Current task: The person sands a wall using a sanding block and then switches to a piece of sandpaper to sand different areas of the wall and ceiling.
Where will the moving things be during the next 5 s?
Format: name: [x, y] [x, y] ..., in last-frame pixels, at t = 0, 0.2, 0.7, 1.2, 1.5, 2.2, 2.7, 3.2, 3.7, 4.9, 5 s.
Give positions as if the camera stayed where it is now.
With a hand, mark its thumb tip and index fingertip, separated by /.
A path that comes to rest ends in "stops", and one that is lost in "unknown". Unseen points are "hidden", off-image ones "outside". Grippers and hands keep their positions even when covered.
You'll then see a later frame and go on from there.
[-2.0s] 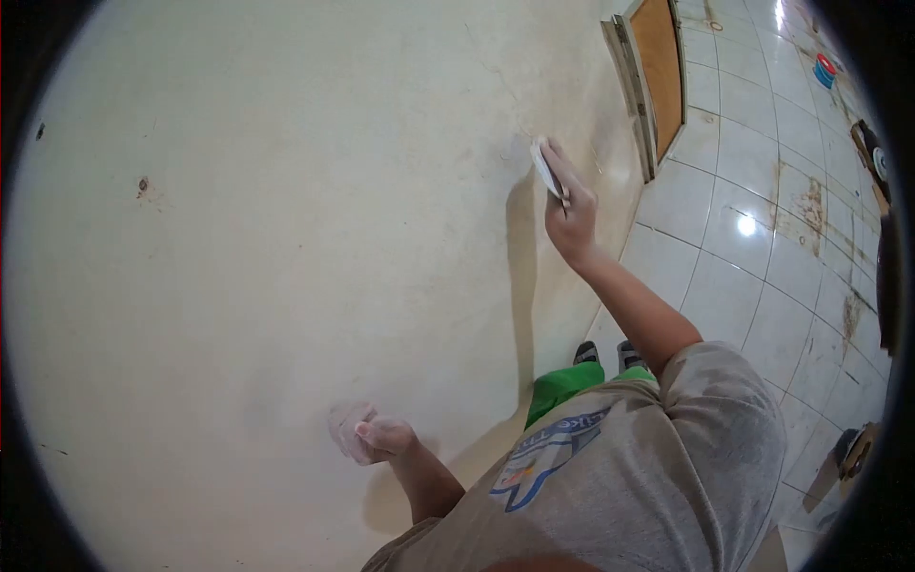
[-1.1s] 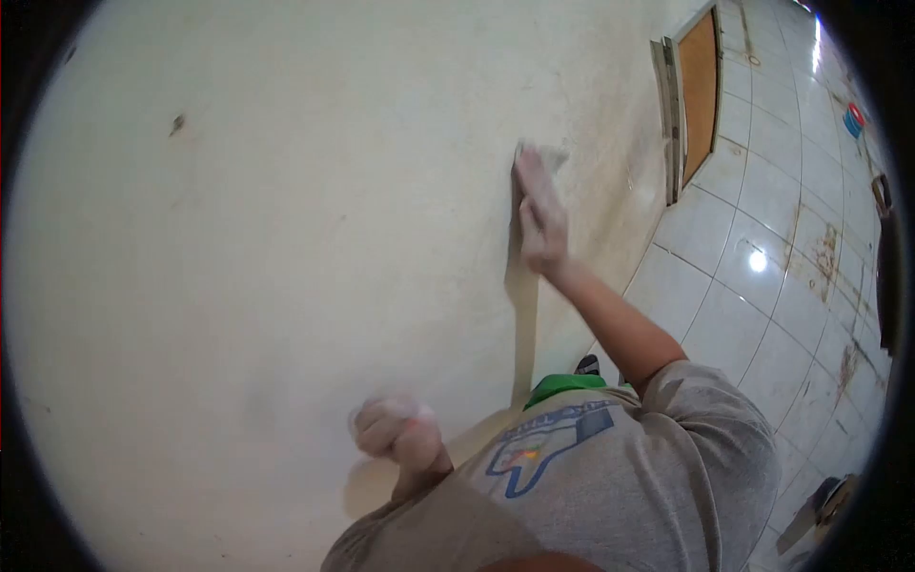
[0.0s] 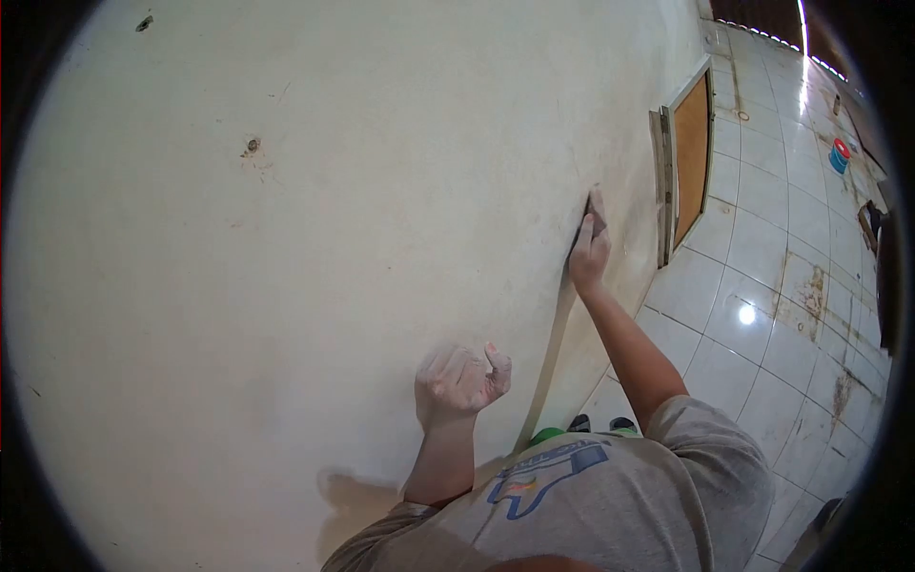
folded gray sandpaper sheet: [593, 213] [568, 241] [598, 215] [584, 260] [559, 290] [530, 328] [556, 309] [579, 277] [590, 233] [545, 312] [565, 270]
left hand: [481, 346]/[472, 379] [488, 346]/[477, 377] [493, 352]/[481, 378] [487, 345]/[482, 358] [481, 342]/[480, 363] [491, 372]/[486, 393] [503, 376]/[498, 398] [503, 392]/[495, 409] [514, 386]/[501, 404] [524, 373]/[518, 391] [524, 374]/[516, 391]
right hand: [586, 221]/[587, 192] [561, 251]/[565, 221] [585, 223]/[593, 197] [574, 272]/[580, 239] [560, 310]/[553, 274] [523, 347]/[518, 320] [546, 329]/[554, 294] [568, 288]/[575, 257] [570, 260]/[578, 228] [543, 337]/[543, 299] [560, 295]/[566, 258]

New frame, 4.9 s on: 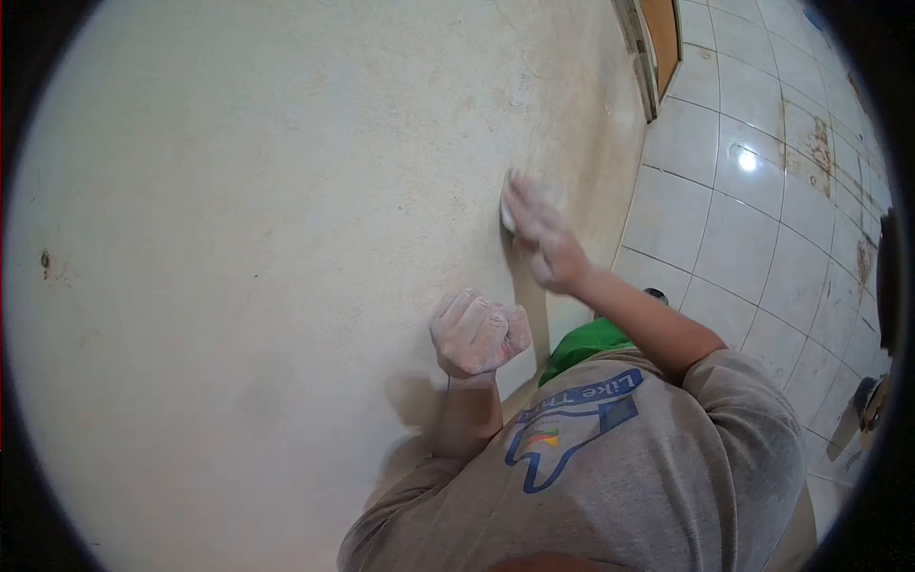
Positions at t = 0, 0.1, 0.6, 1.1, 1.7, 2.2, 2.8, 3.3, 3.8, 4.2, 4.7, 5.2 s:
folded gray sandpaper sheet: [513, 204] [523, 144] [512, 226] [515, 157] [455, 91] [365, 148] [341, 223] [388, 238] [382, 262] [230, 226] [315, 251] [401, 250]
left hand: [500, 300]/[497, 326] [501, 301]/[496, 325] [502, 302]/[496, 327] [494, 305]/[490, 332] [447, 368]/[444, 398] [375, 443]/[381, 459] [387, 439]/[392, 458] [403, 453]/[351, 432] [375, 441]/[325, 437] [369, 454]/[323, 441] [375, 456]/[346, 436] [371, 480]/[318, 449]
right hand: [522, 236]/[505, 190] [527, 179]/[518, 129] [513, 252]/[495, 215] [515, 191]/[504, 140] [472, 141]/[428, 78] [387, 188]/[322, 137] [365, 266]/[300, 230] [410, 272]/[350, 242] [402, 297]/[349, 264] [282, 271]/[197, 247] [356, 290]/[277, 267] [418, 291]/[362, 254]

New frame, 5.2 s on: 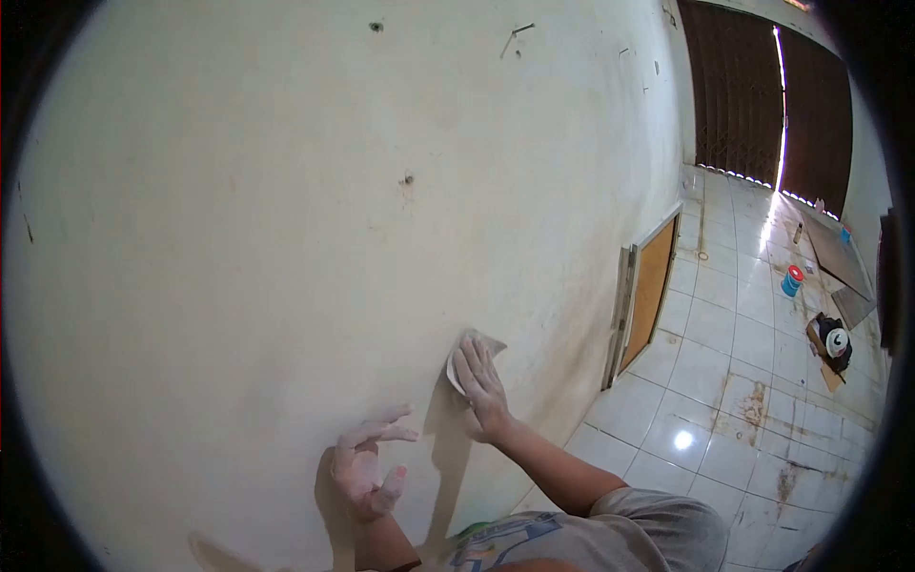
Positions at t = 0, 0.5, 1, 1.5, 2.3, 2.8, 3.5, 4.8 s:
folded gray sandpaper sheet: [472, 360] [439, 290] [453, 290] [451, 326] [437, 328] [437, 301] [419, 280] [568, 425]
left hand: [406, 468]/[383, 427] [396, 469]/[376, 426] [411, 468]/[391, 421] [405, 471]/[400, 451] [414, 448]/[409, 427] [420, 445]/[421, 435] [413, 453]/[421, 444] [417, 454]/[422, 443]
right hand: [460, 390]/[454, 349] [440, 341]/[422, 274] [440, 331]/[435, 276] [442, 364]/[433, 312] [436, 365]/[408, 325] [437, 345]/[410, 293] [428, 332]/[392, 276] [579, 433]/[577, 430]

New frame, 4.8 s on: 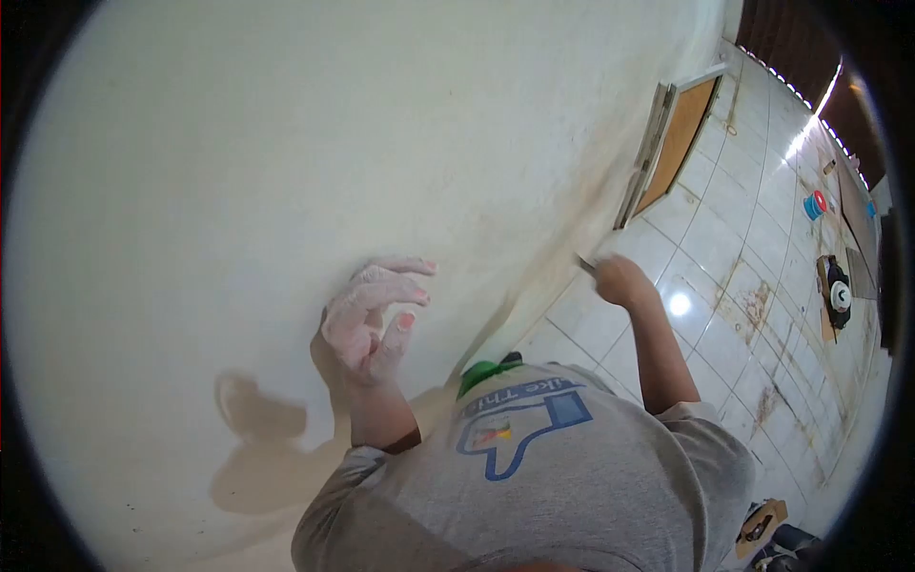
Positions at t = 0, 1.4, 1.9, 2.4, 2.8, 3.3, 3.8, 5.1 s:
folded gray sandpaper sheet: [588, 266] hidden [409, 134] [421, 170] [428, 140] [469, 84] [461, 75] [457, 50]
left hand: [409, 309]/[416, 292] [387, 311]/[383, 300] [372, 317]/[375, 304] [365, 293]/[366, 284] [369, 286]/[365, 275] [391, 279]/[380, 264] [401, 259]/[393, 257] [389, 300]/[402, 303]
right hand: [599, 278]/[596, 273] [415, 139]/[386, 96] [405, 150]/[375, 89] [415, 210]/[390, 152] [419, 182]/[407, 121] [453, 142]/[441, 74] [442, 134]/[444, 61] [444, 112]/[430, 43]

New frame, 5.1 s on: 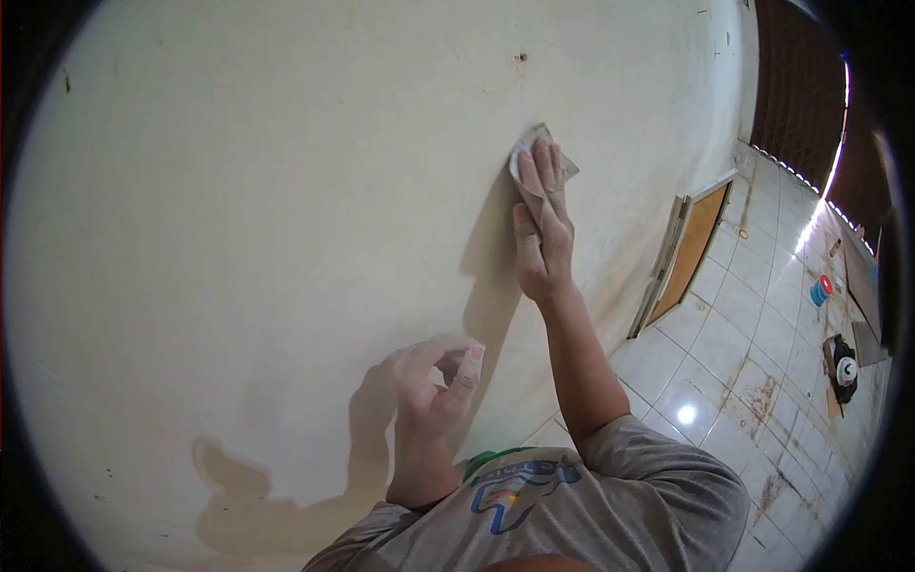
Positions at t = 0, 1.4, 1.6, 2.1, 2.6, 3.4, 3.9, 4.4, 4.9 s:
folded gray sandpaper sheet: [539, 167] [565, 146] [506, 196] [531, 146] [516, 180] [527, 151] [524, 145] [516, 203] [518, 251]
left hand: [464, 345]/[470, 352] [426, 351]/[436, 352] [431, 343]/[440, 344] [424, 348]/[436, 348] [429, 353]/[441, 353] [447, 354]/[459, 356] [454, 347]/[460, 352] stops
right hand: [522, 212]/[523, 159] [540, 198]/[538, 131] [503, 242]/[497, 185] [522, 203]/[514, 145] [506, 227]/[505, 166] [514, 203]/[507, 146] [503, 192]/[501, 136] [506, 250]/[493, 193] [503, 279]/[494, 241]

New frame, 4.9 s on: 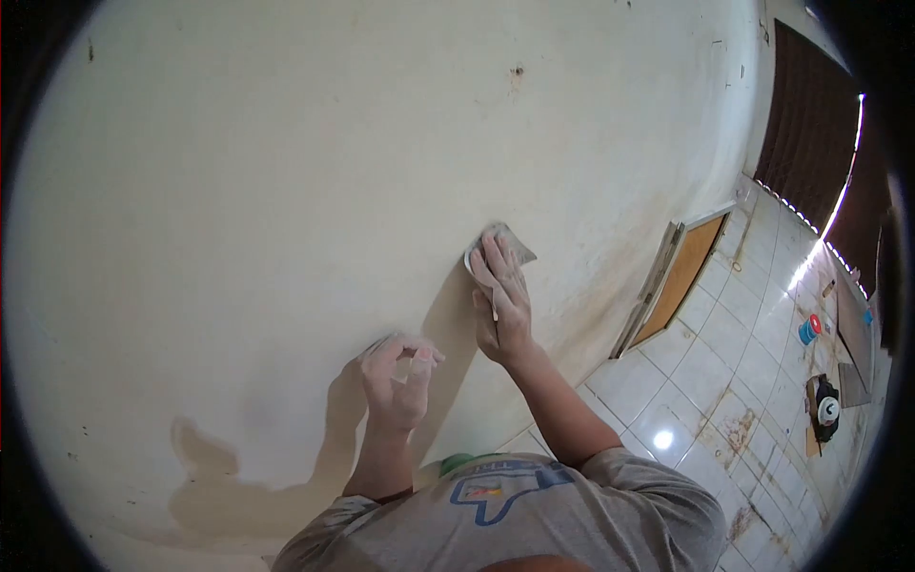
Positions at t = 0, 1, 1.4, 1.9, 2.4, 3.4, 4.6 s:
folded gray sandpaper sheet: [496, 259] [507, 168] [484, 278] [490, 281] [504, 219] [511, 182] [495, 247]
left hand: [427, 348]/[431, 356] [417, 353]/[430, 364] [425, 358]/[426, 367] [431, 359]/[427, 368] [426, 360]/[428, 374] [402, 375]/[401, 380] [407, 370]/[399, 385]
right hand: [480, 285]/[473, 247] [493, 214]/[488, 156] [472, 300]/[466, 262] [473, 307]/[472, 264] [494, 253]/[492, 207] [482, 238]/[487, 177] [490, 279]/[473, 238]

